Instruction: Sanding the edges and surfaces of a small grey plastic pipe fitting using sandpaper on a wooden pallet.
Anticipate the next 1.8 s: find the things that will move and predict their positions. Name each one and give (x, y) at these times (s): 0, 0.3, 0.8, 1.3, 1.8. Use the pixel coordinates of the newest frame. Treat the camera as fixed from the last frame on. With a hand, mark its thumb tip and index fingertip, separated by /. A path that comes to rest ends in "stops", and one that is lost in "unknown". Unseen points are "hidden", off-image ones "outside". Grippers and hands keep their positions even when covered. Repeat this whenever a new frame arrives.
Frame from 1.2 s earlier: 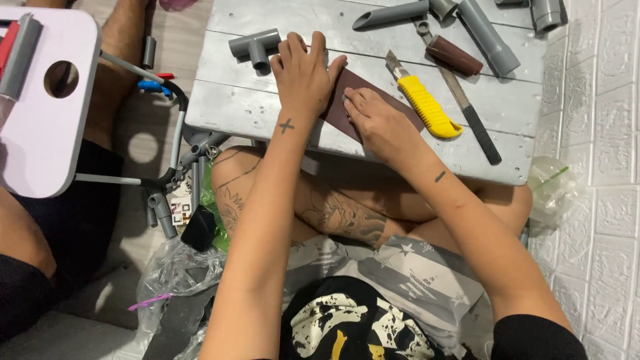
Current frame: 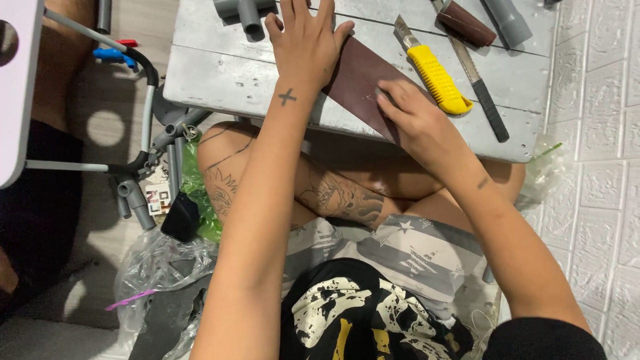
small grey plastic pipe fitting: (380, 93) (383, 88) (382, 98) (349, 61) (388, 83)
right hand: (392, 115)/(378, 98) (398, 113)/(381, 91) (393, 122)/(379, 105) (358, 81)/(345, 65) (397, 107)/(383, 85)

